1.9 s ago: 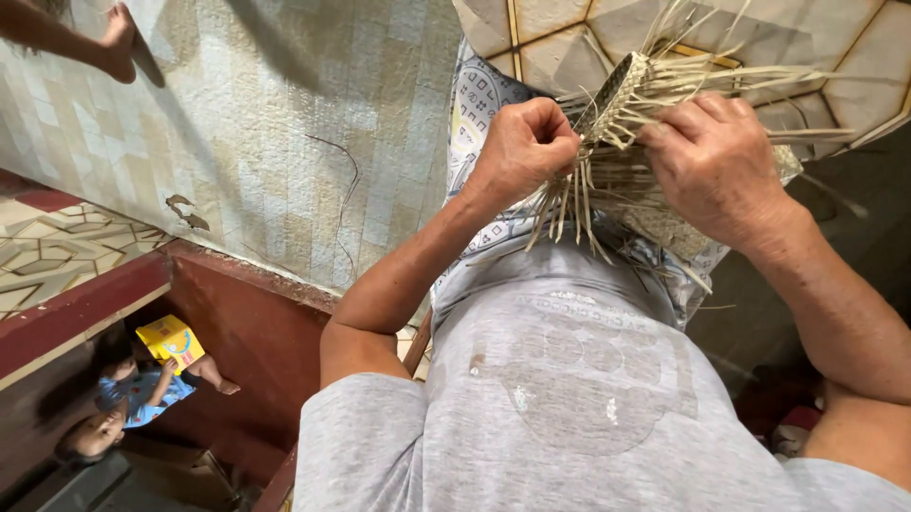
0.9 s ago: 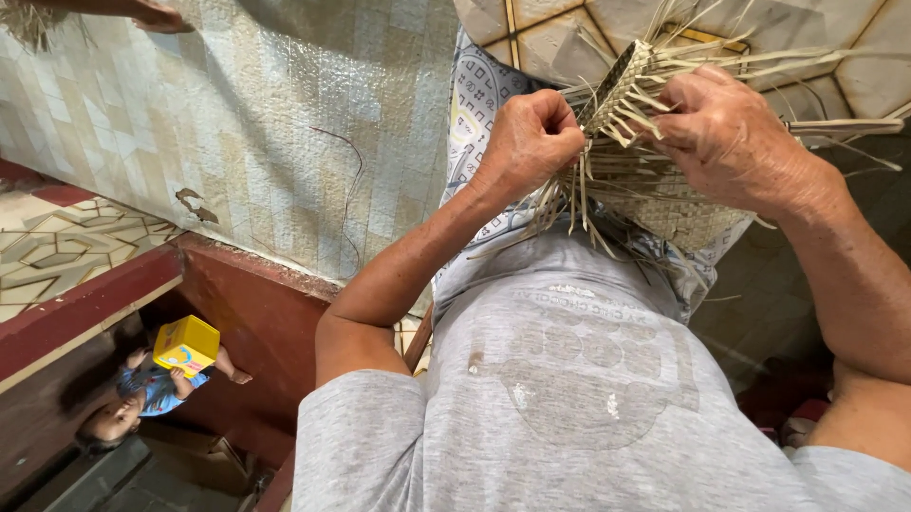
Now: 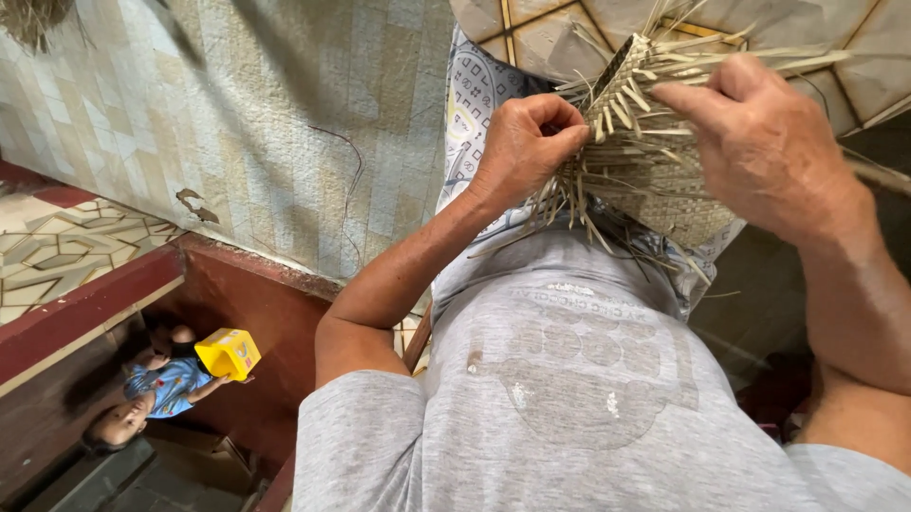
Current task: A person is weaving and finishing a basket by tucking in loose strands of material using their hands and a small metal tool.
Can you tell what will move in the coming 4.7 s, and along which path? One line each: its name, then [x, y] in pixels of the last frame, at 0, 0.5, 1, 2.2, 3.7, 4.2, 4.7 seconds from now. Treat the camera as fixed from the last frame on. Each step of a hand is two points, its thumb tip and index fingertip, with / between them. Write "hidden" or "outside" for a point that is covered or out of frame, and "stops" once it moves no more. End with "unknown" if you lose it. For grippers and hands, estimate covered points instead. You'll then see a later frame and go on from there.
woven straw basket: [655, 145] [667, 139] [666, 136] [662, 129] [648, 111] [660, 116] [656, 125]
slim metal weaving tool: [861, 168] [648, 132] [659, 133] hidden hidden [671, 108] [710, 96]
left hand: [583, 134]/[583, 136] [580, 127]/[575, 132] [587, 130]/[595, 122] [620, 133]/[617, 120] [598, 132]/[600, 119] [609, 133]/[606, 119] [599, 136]/[601, 129]
right hand: [701, 111]/[664, 88] [630, 126]/[639, 120] [633, 127]/[628, 106] [644, 119]/[652, 87] [634, 121]/[645, 95] [625, 110]/[651, 111] [681, 106]/[689, 108]

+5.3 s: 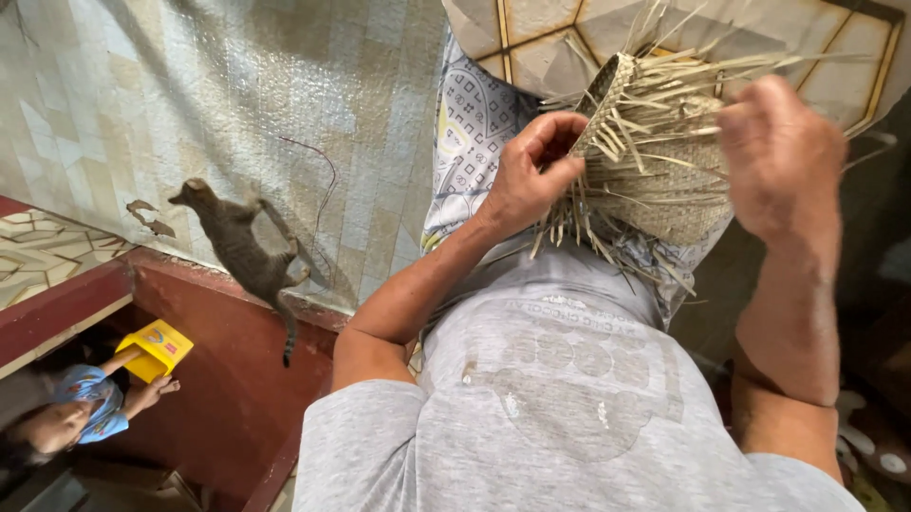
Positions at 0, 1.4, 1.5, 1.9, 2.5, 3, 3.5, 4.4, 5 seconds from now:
woven straw basket: [652, 151] [637, 169] stops
slim metal weaving tool: hidden [779, 170] [778, 169] [777, 166] [778, 161] [766, 176] [767, 156] [757, 157] [756, 164]
left hand: [578, 168]/[591, 128] [573, 149]/[587, 145] [574, 148]/[588, 147] [573, 149]/[585, 148] [575, 151]/[586, 153] [573, 149]/[583, 153] [574, 159]/[590, 159] [561, 166]/[565, 116] [568, 143]/[564, 132]
right hand: [738, 123]/[728, 110] [648, 152]/[619, 146] [653, 152]/[624, 147] [650, 152]/[623, 150] [654, 157]/[622, 150] [654, 152]/[606, 140] [658, 159]/[610, 151] [626, 155]/[604, 147] [630, 157]/[608, 146]

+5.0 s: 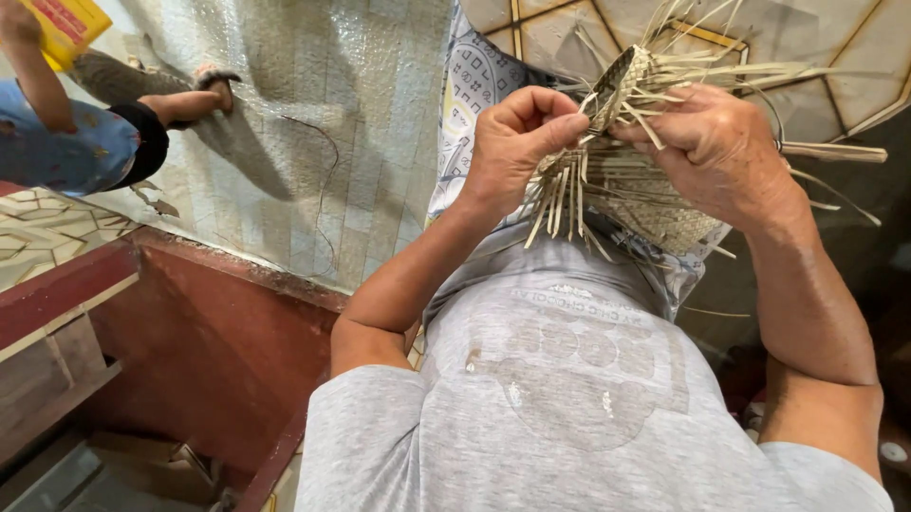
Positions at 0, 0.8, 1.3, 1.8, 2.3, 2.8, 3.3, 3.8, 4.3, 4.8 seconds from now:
slim metal weaving tool: [783, 148] [765, 148] [761, 143] [757, 147] [772, 148] [761, 149] [766, 146] [776, 146] [783, 148] [802, 160]
left hand: [579, 127]/[574, 115] [576, 143]/[575, 133] [576, 149]/[576, 147] [597, 151]/[598, 135] [571, 138]/[563, 146] [572, 150]/[567, 153] [572, 153]/[567, 157] [580, 156]/[570, 160] [579, 152]/[567, 160] [592, 146]/[576, 154]
right hand: [645, 141]/[622, 129] [653, 144]/[590, 142] [619, 154]/[606, 131] [637, 150]/[619, 132] [638, 150]/[629, 125] [633, 143]/[626, 145] [641, 145]/[616, 146] [673, 157]/[654, 165] [679, 162]/[646, 158] [680, 155]/[648, 146]

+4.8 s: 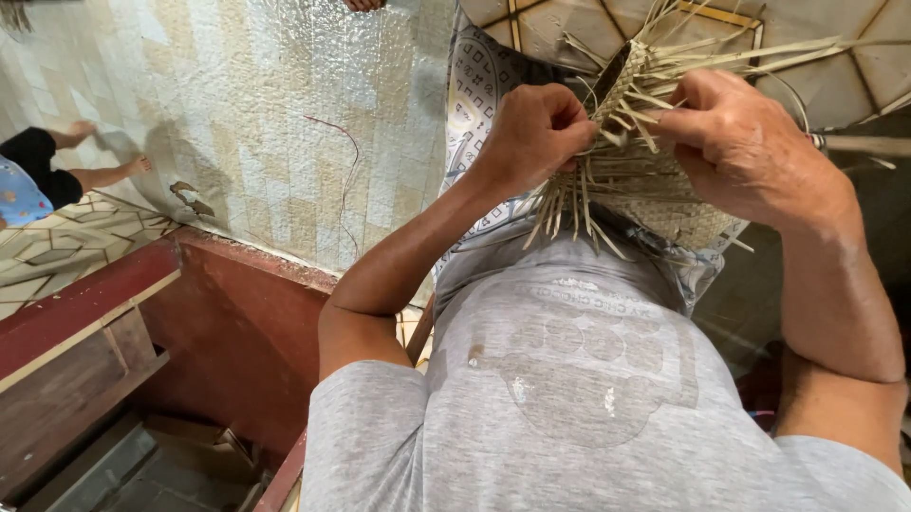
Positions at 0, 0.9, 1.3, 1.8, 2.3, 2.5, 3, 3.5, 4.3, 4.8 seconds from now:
woven straw basket: [655, 151] [681, 140] [683, 140] [669, 137] [670, 133] [673, 132] [681, 129] [675, 126] [665, 132] [668, 129]
slim metal weaving tool: [820, 142] [656, 126] [654, 127] [662, 132] [641, 149] [637, 144] [654, 131] [681, 113] [740, 82] [801, 140]
left hand: [596, 134]/[579, 143] [589, 131]/[583, 134] [599, 127]/[596, 119] [595, 135]/[595, 137] [601, 134]/[601, 137] [604, 132]/[604, 134] [616, 134]/[615, 133] [594, 109]/[623, 113] [616, 134]/[612, 129] [581, 111]/[587, 125]
right hand: [689, 141]/[654, 133] [638, 133]/[643, 116] [629, 131]/[636, 120] [628, 133]/[643, 138] [634, 125]/[634, 122] [624, 121]/[620, 124] [627, 122]/[634, 128] [654, 106]/[671, 104] [726, 84]/[724, 88] [804, 69]/[792, 75]

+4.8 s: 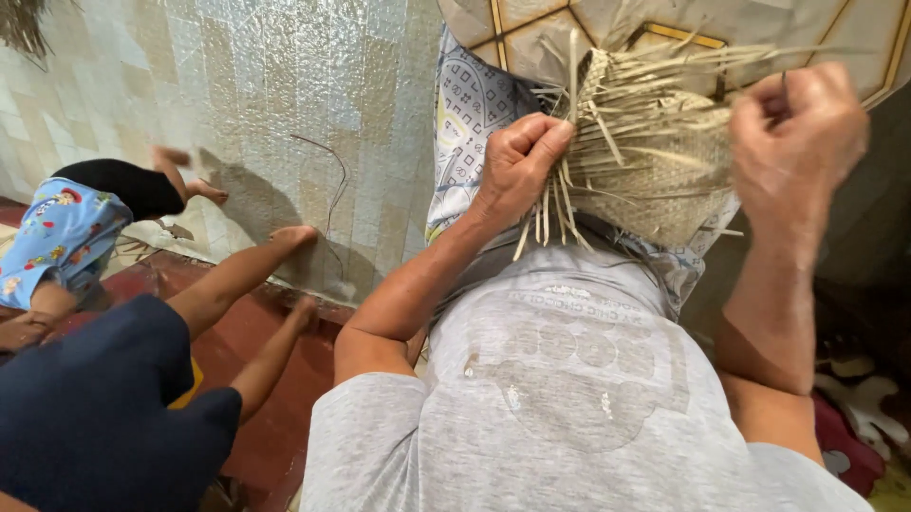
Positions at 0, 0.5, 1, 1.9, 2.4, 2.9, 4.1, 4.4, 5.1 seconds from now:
woven straw basket: [648, 149] [646, 145] [637, 162] [633, 164] [635, 170] [638, 172] [640, 158] [637, 158] [634, 164]
slim metal weaving tool: [769, 158] [842, 224] [775, 155] [771, 149] [776, 136] [761, 136] [753, 146] stops
left hand: [568, 133]/[573, 146] [615, 105]/[594, 96] [597, 92]/[580, 138] [569, 145]/[582, 141] [577, 151]/[591, 151] [579, 159]/[596, 156] [586, 156]/[588, 133] [585, 155]/[581, 149] [564, 146]/[557, 156]
right hand: [767, 94]/[757, 100] [727, 125]/[700, 115] [643, 137]/[610, 125] [640, 141]/[607, 135] [650, 144]/[642, 149] [633, 158]/[612, 145] [617, 160]/[599, 130] [617, 157]/[600, 131] [619, 149]/[611, 134]

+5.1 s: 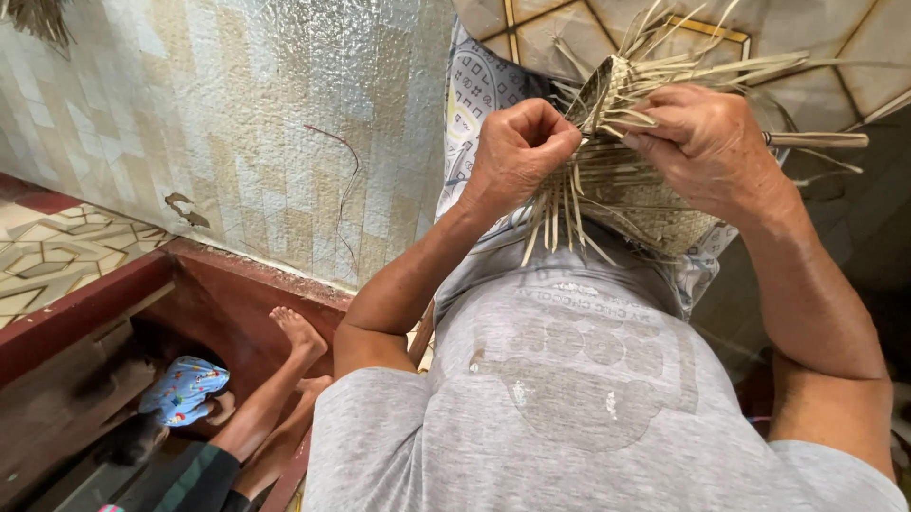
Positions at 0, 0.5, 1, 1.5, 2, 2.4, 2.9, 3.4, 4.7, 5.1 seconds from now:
slim metal weaving tool: [769, 138] [769, 139] [774, 143] [780, 162] [713, 154] [714, 157] [651, 149] [657, 145] [768, 144] hidden
left hand: [575, 138]/[567, 148] [577, 142]/[567, 151] [578, 143]/[571, 149] [594, 129]/[588, 132] [582, 137]/[574, 139] [589, 135]/[594, 133] [595, 137]/[591, 142] [587, 139]/[595, 133] [588, 144]/[593, 136] [591, 145]/[596, 141]
right hand: [633, 141]/[624, 125] [643, 150]/[619, 145] [646, 142]/[614, 134] [635, 153]/[641, 142] [635, 137]/[630, 119] [651, 145]/[638, 128] [619, 131]/[616, 127] [628, 137]/[630, 114] [650, 128]/[645, 130] [613, 136]/[612, 132]

